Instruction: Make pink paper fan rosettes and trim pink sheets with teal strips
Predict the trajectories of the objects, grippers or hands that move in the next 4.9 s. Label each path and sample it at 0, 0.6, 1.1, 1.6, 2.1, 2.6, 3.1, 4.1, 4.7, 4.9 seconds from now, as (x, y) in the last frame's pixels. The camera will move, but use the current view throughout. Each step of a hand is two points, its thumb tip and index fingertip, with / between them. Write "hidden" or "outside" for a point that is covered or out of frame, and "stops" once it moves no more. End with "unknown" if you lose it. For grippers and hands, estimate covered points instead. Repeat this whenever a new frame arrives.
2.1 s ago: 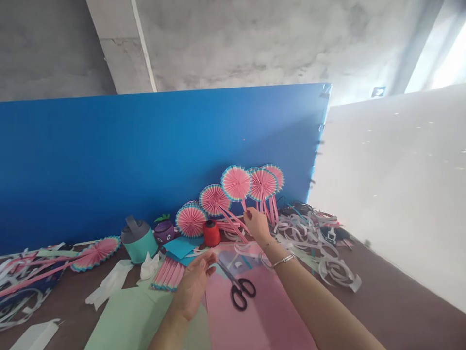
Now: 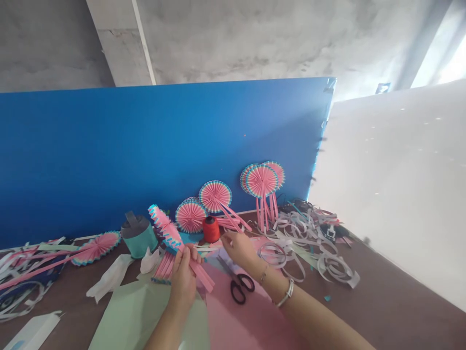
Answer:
pink paper fan rosette with teal edge: (167, 229) (150, 233) (176, 226) (168, 223) (179, 223) (185, 223) (180, 223) (153, 232) (160, 231) (159, 230)
red thread spool: (210, 229) (205, 228) (191, 241) (227, 259) (245, 207) (227, 254) (229, 267) (203, 232) stops
left hand: (190, 247)/(193, 249) (184, 245)/(188, 243) (201, 248)/(206, 260) (199, 249)/(199, 237) (206, 255)/(209, 260) (206, 256)/(203, 266) (206, 255)/(208, 248) (191, 245)/(190, 243) (197, 248)/(196, 246) (196, 248)/(196, 245)
right hand: (223, 239)/(221, 245) (205, 222)/(207, 220) (202, 232)/(198, 236) (237, 257)/(231, 242) (244, 217)/(249, 198) (237, 256)/(231, 241) (238, 250)/(223, 239) (208, 232)/(203, 221) (235, 266)/(229, 270) (235, 272)/(221, 267)

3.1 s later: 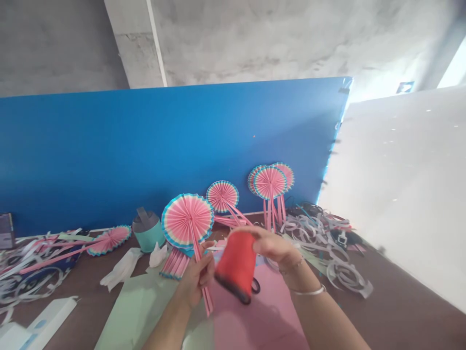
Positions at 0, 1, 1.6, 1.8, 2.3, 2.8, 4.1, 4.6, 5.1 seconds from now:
pink paper fan rosette with teal edge: (188, 221) (163, 227) (169, 227) stops
red thread spool: (237, 265) (210, 230) stops
bunch of white backing strips: (284, 258) (284, 258) (284, 258) (284, 258) (285, 256) (297, 236) (314, 225) (313, 227) (328, 238)
left hand: (213, 252)/(214, 246) (198, 243)/(197, 240) (204, 245)/(203, 243) (204, 246)/(203, 243) (204, 246)/(203, 243) (205, 247)/(204, 244) stops
right hand: (245, 250)/(231, 239) (215, 231)/(210, 220) (240, 266)/(234, 270) (241, 272)/(227, 266) (288, 235)/(279, 229) (260, 249)/(257, 251) (318, 222)/(316, 221) (305, 225)/(302, 232) (292, 233)/(289, 237)

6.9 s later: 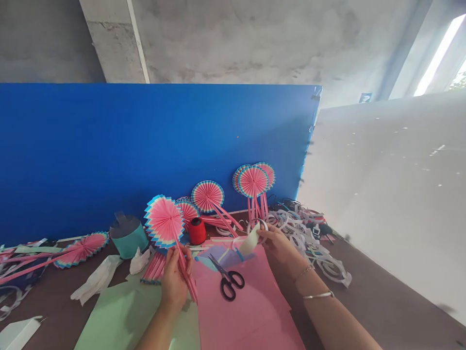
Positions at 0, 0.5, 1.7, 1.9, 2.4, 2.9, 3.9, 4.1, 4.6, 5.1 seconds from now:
pink paper fan rosette with teal edge: (165, 222) (163, 222) (165, 221) (164, 221) (162, 221) (162, 222) (211, 182) (209, 186) stops
pink paper fan rosette with teal edge: (208, 196) (208, 196) (205, 193) (202, 187) (200, 190) (200, 190) (196, 194) stops
white tape roll: (257, 230) (247, 233) (238, 247) stops
left hand: (182, 247)/(183, 250) (181, 248)/(183, 250) (183, 248)/(184, 249) (181, 247)/(182, 249) (180, 247)/(180, 250) (181, 247)/(183, 247) (186, 245)/(191, 237) (186, 244)/(191, 237) (187, 245)/(191, 238) (187, 245)/(189, 240)
right hand: (256, 232)/(259, 232) (248, 237)/(246, 237) (224, 205)/(222, 208) (222, 200)/(220, 201) (216, 201)/(215, 204) (217, 209)/(212, 206) (225, 209)/(223, 211) (224, 212)/(223, 214) (219, 215)/(222, 212) (228, 226)/(227, 226)

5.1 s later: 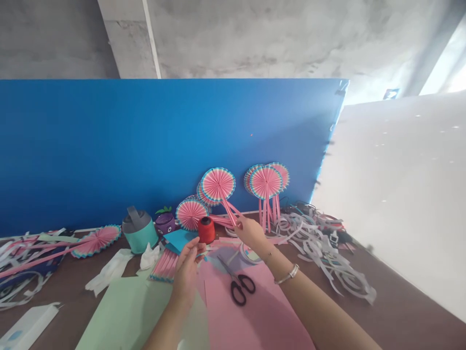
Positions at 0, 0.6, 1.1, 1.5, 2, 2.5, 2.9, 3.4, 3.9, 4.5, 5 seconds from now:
black-handled scissors: (237, 282) (227, 271) (235, 271) (247, 266) (242, 272) stops
pleated pink sheet with teal trim: (165, 266) (165, 266) (165, 266) (163, 265) (181, 253) (191, 270) (202, 269) (185, 259) (191, 278) (196, 281) (198, 280)
left hand: (197, 245)/(198, 240) (214, 272)/(222, 261) (198, 274)/(201, 256) (177, 268)/(182, 263) (172, 261)/(184, 254) (179, 269)/(187, 271) (182, 268)/(189, 263) (162, 264)/(164, 258) (167, 273)/(174, 266) (177, 262)/(183, 259) (183, 260)/(183, 253)
right hand: (238, 228)/(236, 227) (229, 299)/(219, 283) (242, 277)/(227, 257) (236, 291)/(226, 285) (232, 305)/(224, 293) (227, 303)/(223, 275) (233, 278)/(230, 251) (238, 275)/(228, 262) (238, 276)/(228, 260) (257, 271)/(252, 267) (253, 270)/(247, 268)

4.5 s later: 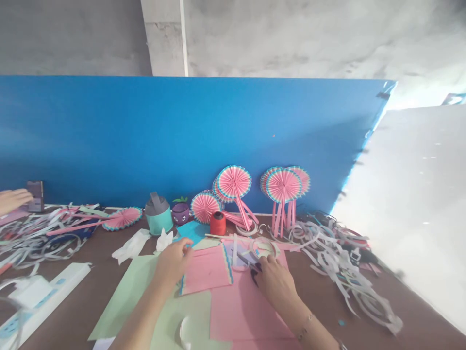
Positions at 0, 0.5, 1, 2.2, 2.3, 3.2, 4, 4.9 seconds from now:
black-handled scissors: (253, 266) (254, 267) (250, 267) (294, 247) (291, 248) (252, 265) (246, 270) (246, 272)
teal paper piece: (192, 230) (192, 230) (192, 230) (203, 231) (206, 233) (221, 234) stops
left hand: (189, 249)/(195, 248) (194, 249)/(195, 243) (192, 252)/(194, 253) (200, 242)/(198, 249) (203, 243)/(199, 252) (220, 240)/(216, 256) (221, 238)/(217, 257) (223, 240)/(220, 258)
right hand: (265, 273)/(260, 268) (261, 272)/(255, 268) (243, 262)/(240, 267) (289, 237)/(287, 240) unknown

